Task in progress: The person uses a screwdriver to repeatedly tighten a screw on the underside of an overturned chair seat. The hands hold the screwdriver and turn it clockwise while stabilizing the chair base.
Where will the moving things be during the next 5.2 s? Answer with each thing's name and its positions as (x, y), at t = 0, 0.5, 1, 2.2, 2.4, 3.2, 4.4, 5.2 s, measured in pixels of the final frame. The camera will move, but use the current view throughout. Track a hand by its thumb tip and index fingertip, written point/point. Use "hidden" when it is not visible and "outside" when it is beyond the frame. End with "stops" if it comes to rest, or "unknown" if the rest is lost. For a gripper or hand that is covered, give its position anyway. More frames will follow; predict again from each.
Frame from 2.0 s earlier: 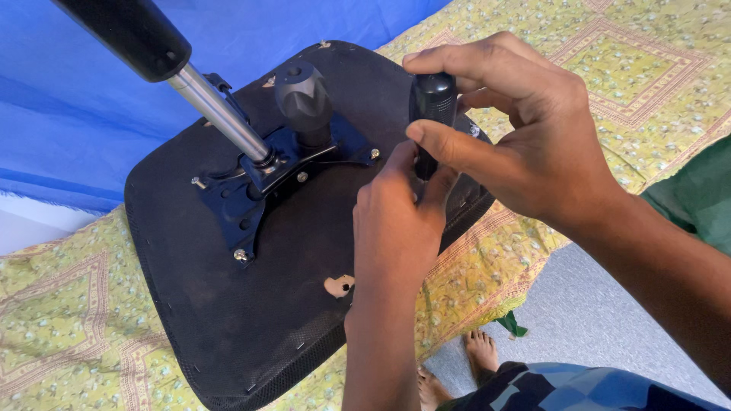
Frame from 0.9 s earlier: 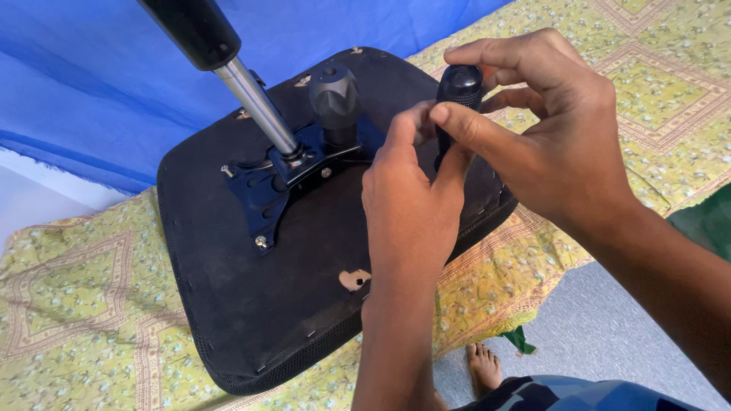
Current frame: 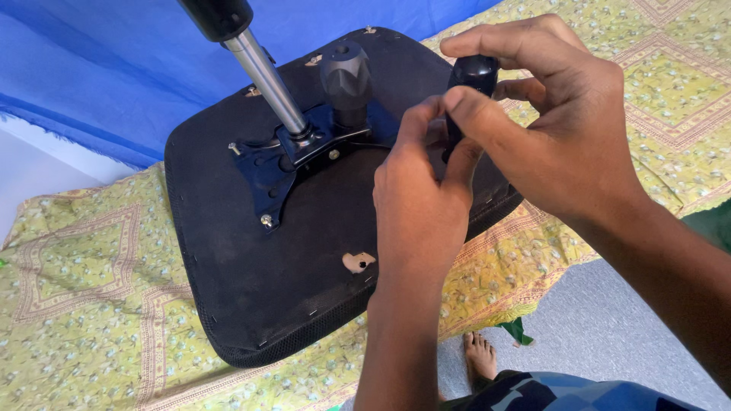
black-handled screwdriver: (466, 100) (479, 98) (464, 97) (444, 104) (448, 98) (458, 92) (467, 98) (487, 100)
left hand: (479, 136)/(449, 110) (480, 132)/(454, 107) (459, 133)/(441, 108) (457, 125)/(437, 93) (465, 126)/(441, 98) (465, 116)/(455, 78) (482, 116)/(456, 89) (502, 117)/(473, 98)
right hand: (464, 99)/(455, 55) (485, 87)/(474, 31) (461, 84)/(457, 38) (429, 103)/(431, 53) (450, 97)/(442, 48) (467, 75)/(463, 38) (474, 85)/(475, 50) (499, 85)/(494, 48)

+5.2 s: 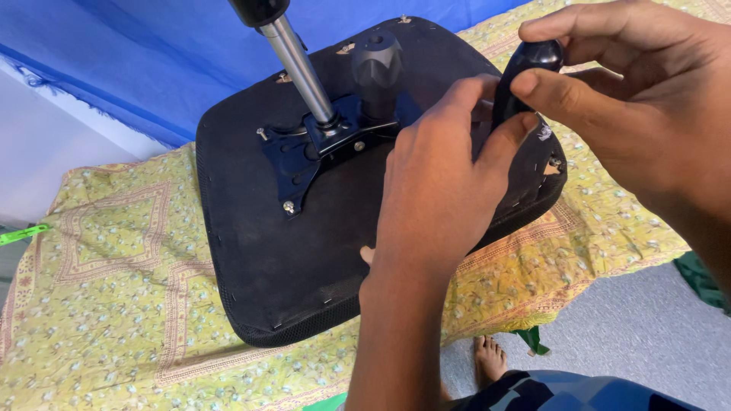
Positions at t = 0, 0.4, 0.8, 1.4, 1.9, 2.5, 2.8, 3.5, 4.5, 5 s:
black-handled screwdriver: (516, 94) (512, 95) (508, 91) (505, 98) (493, 102) (492, 87) (493, 88) (498, 81) (511, 70) (492, 67)
left hand: (532, 112)/(501, 91) (522, 108)/(493, 78) (523, 106)/(489, 75) (516, 114)/(486, 70) (509, 123)/(473, 92) (499, 111)/(468, 77) (506, 103)/(472, 52) (495, 101)/(493, 24) (521, 74)/(501, 31) (527, 53)/(471, 34)
right hand: (531, 78)/(529, 37) (519, 82)/(520, 44) (516, 80)/(519, 38) (512, 101)/(517, 47) (503, 101)/(498, 57) (498, 93)/(501, 39) (486, 92)/(491, 48) (485, 146)/(514, 38) (497, 99)/(505, 70) (485, 113)/(522, 64)

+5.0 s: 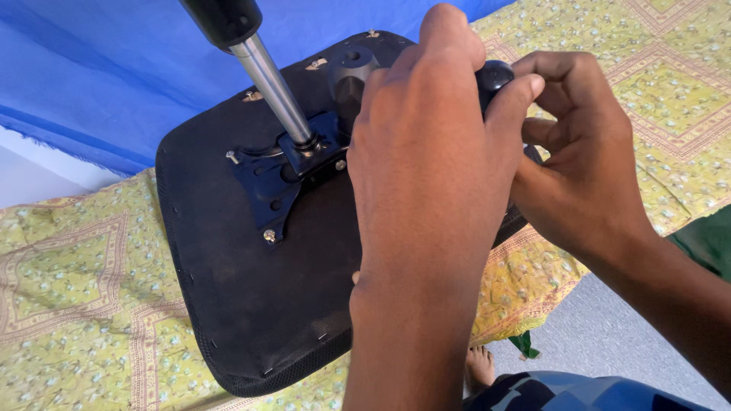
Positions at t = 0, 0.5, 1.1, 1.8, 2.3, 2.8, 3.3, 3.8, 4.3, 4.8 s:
black-handled screwdriver: (491, 88) (495, 88) (481, 97) (507, 82) (509, 79) (506, 90) (506, 94) (514, 86) (507, 93) (502, 100)
left hand: (533, 76)/(472, 57) (529, 63)/(495, 36) (540, 62)/(451, 73) (543, 74)/(522, 40) (524, 79)/(529, 45) (542, 78)/(511, 59) (548, 82)/(514, 55) (533, 89)/(522, 50) (559, 80)/(498, 50) (537, 99)/(514, 41)
right hand: (482, 134)/(517, 83) (507, 116)/(499, 71) (478, 137)/(503, 80) (501, 108)/(531, 55) (507, 119)/(507, 66) (504, 117)/(517, 68) (499, 118)/(529, 71) (505, 115)/(512, 68) (500, 128)/(505, 77) (509, 127)/(536, 77)

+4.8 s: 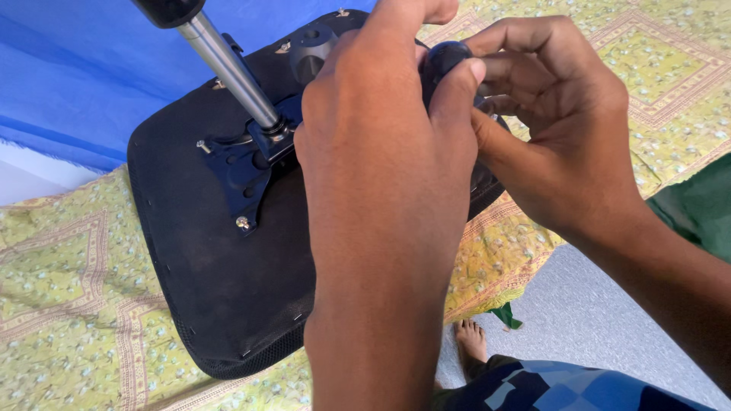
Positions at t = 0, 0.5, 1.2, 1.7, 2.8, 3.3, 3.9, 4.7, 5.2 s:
black-handled screwdriver: (441, 71) (441, 75) (460, 66) (453, 62) (431, 69) (434, 69) (450, 62) (425, 67) (436, 63)
left hand: (467, 66)/(439, 6) (488, 56)/(430, 60) (485, 66)/(455, 20) (466, 60)/(443, 25) (457, 52)/(409, 38) (450, 69)/(438, 41) (479, 62)/(429, 10) (435, 59)/(420, 40) (460, 49)/(432, 41)
right hand: (455, 100)/(477, 46) (458, 126)/(436, 76) (462, 106)/(481, 42) (453, 125)/(455, 32) (440, 100)/(462, 33) (433, 110)/(448, 45) (448, 118)/(486, 19) (454, 110)/(438, 33) (471, 101)/(459, 44)

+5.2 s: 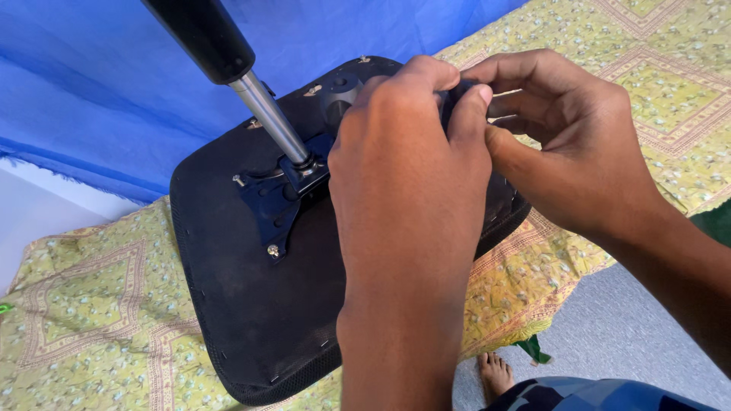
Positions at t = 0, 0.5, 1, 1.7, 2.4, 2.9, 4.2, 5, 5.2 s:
black-handled screwdriver: (456, 99) (459, 105) (467, 140) (477, 133) (474, 143) (479, 135) (483, 128) (472, 134) (471, 140)
left hand: (476, 89)/(452, 82) (481, 98)/(444, 112) (478, 95)/(454, 85) (484, 109)/(466, 97) (469, 167)/(462, 124) (485, 177)/(473, 159) (479, 191)/(458, 169) (480, 187)/(458, 177) (482, 191)/(458, 185)
right hand: (487, 131)/(475, 83) (473, 132)/(482, 86) (476, 136)/(471, 81) (488, 115)/(488, 74) (488, 131)/(477, 93) (482, 128)/(481, 84) (497, 114)/(500, 75) (477, 128)/(470, 86) (463, 130)/(464, 88)

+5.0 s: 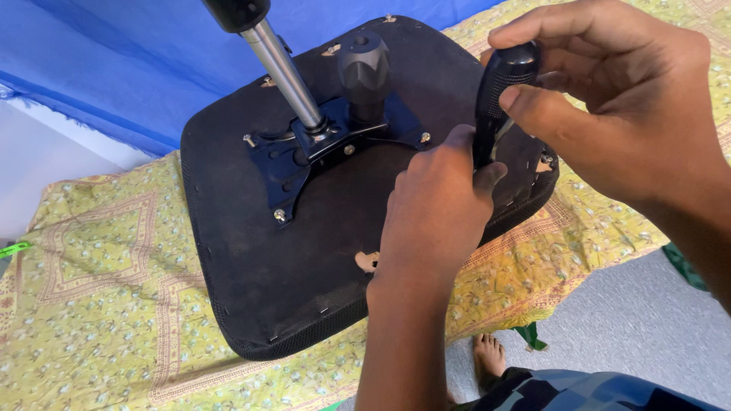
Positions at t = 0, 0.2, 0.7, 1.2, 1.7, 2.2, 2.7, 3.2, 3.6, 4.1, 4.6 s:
black-handled screwdriver: (499, 103) (497, 109) (502, 111) (489, 109) (483, 107) (485, 111) (484, 108) (488, 104) (487, 104) (487, 108) (491, 99)
left hand: (500, 164)/(477, 151) (502, 168)/(477, 160) (482, 175)/(472, 144) (491, 145)/(477, 104) (486, 145)/(472, 123) (489, 156)/(473, 139) (489, 158)/(469, 148) (487, 158)/(473, 144) (493, 160)/(472, 159) (493, 164)/(472, 163) (488, 151)/(466, 134)
right hand: (506, 94)/(504, 44) (491, 95)/(498, 45) (491, 98)/(498, 50) (497, 103)/(512, 46) (489, 96)/(496, 56) (490, 101)/(493, 63) (486, 105)/(496, 47) (490, 100)/(506, 45) (473, 97)/(490, 40) (465, 102)/(475, 51) (495, 93)/(496, 49)

